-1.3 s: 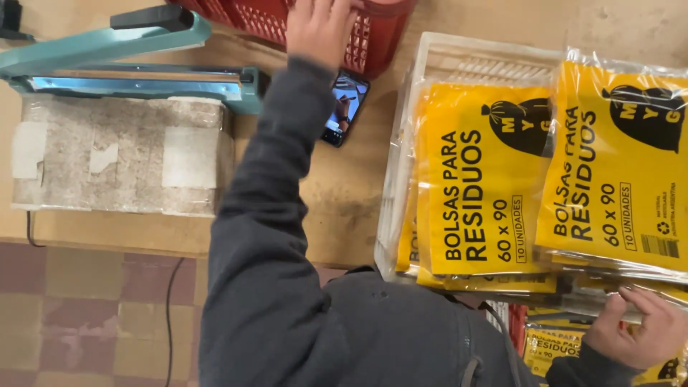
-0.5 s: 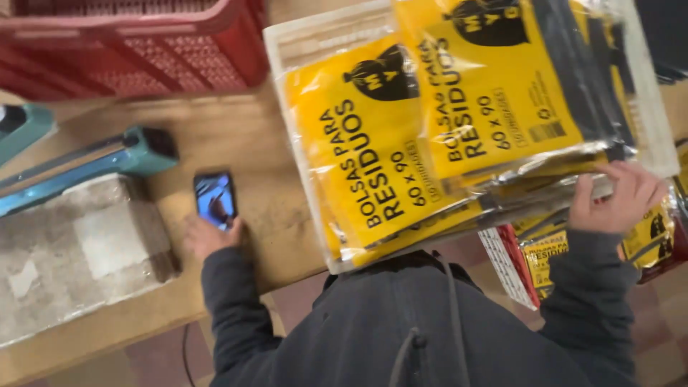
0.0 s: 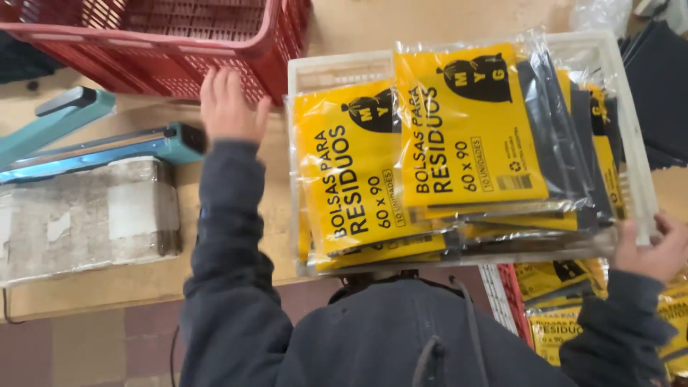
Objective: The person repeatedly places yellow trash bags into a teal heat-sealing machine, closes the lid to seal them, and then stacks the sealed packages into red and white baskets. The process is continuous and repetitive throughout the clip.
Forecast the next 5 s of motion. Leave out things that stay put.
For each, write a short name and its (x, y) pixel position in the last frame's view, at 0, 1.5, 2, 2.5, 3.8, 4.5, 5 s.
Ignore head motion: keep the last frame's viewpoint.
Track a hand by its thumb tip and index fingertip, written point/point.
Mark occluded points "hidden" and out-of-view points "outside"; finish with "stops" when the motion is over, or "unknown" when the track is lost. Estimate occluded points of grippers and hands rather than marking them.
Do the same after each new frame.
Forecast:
white basket of yellow trash bag packages: (464, 153) (337, 121) (381, 172) (420, 228) (572, 284) (558, 316) (598, 335)
left hand: (268, 104)/(235, 74) (292, 168)/(285, 161) unknown
right hand: (631, 226)/(657, 215) (555, 200)/(569, 210) (572, 320)/(555, 323) outside outside outside outside

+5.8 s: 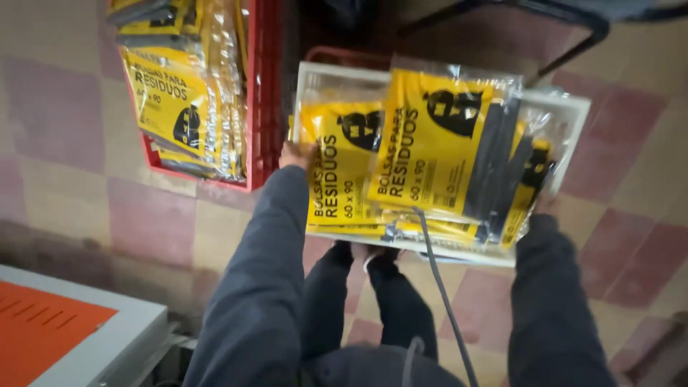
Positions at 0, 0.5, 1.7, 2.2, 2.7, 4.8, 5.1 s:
white basket of yellow trash bag packages: (430, 161) (429, 157) (408, 155) stops
left hand: (318, 145)/(289, 142) (315, 180)/(297, 167) (102, 325)/(101, 313) outside outside outside outside
right hand: (544, 186)/(542, 196) (512, 230)/(546, 224) (276, 379)/(291, 372) (110, 186)/(124, 173) (21, 112)/(33, 102) unknown

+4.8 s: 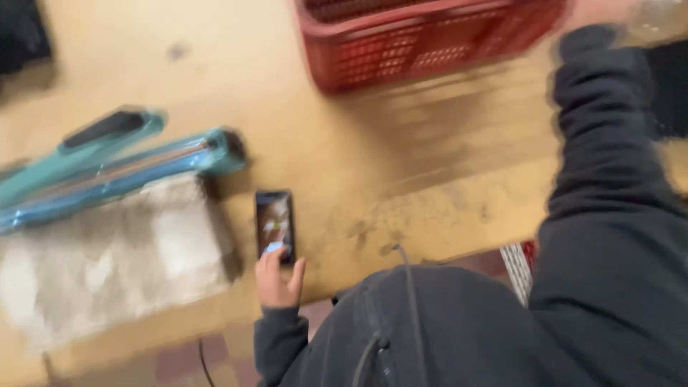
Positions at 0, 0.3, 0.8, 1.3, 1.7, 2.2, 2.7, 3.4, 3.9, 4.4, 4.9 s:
stack of empty yellow printed packaging sleeves: hidden hidden outside outside outside outside outside (456, 185) (447, 189) (450, 190) (465, 196)
left hand: (300, 263)/(284, 251) (332, 249)/(327, 235) (575, 213)/(584, 199) outside outside outside outside (481, 202)/(442, 192) (460, 191)/(442, 190) (433, 188)/(425, 193) (465, 199)/(451, 197)
right hand: (475, 39)/outside (502, 191)/(527, 165) (609, 209)/(629, 202) (579, 184)/(595, 173) (646, 178)/(647, 181) (636, 178)/(640, 181) (675, 145)/(639, 134) (461, 181)/(453, 168) (448, 204)/(447, 185) (451, 210)/(457, 180) (451, 201)/(450, 179)

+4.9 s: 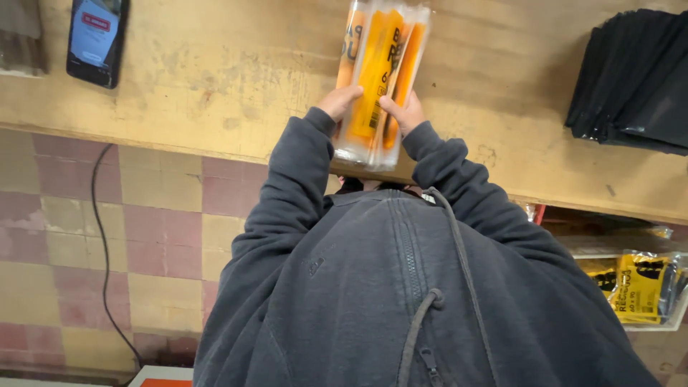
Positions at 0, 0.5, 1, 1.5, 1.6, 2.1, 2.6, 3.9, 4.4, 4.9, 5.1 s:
stack of empty yellow printed packaging sleeves: (381, 84) (372, 43) (368, 66) (351, 65) (350, 59) (357, 67) (361, 68) (359, 65) (368, 67) (363, 61) (373, 65)
left hand: (381, 89)/(374, 88) (357, 85)/(347, 66) (346, 49)/(340, 56) (326, 64)/(322, 54) (400, 149)/(391, 109) (396, 123)/(392, 121) (270, 83)/(248, 71) (260, 82)/(235, 65) (384, 124)/(381, 120) (215, 87)/(215, 81) (329, 104)/(324, 86)
right hand: (373, 93)/(389, 73) (365, 104)/(369, 86) (395, 87)/(398, 67) (411, 101)/(419, 99) (414, 97)/(422, 90) (431, 94)/(431, 95) (414, 110)/(423, 98) (400, 115)/(409, 111) (402, 111)/(409, 109) (395, 113)/(404, 113) (382, 115)/(394, 106)

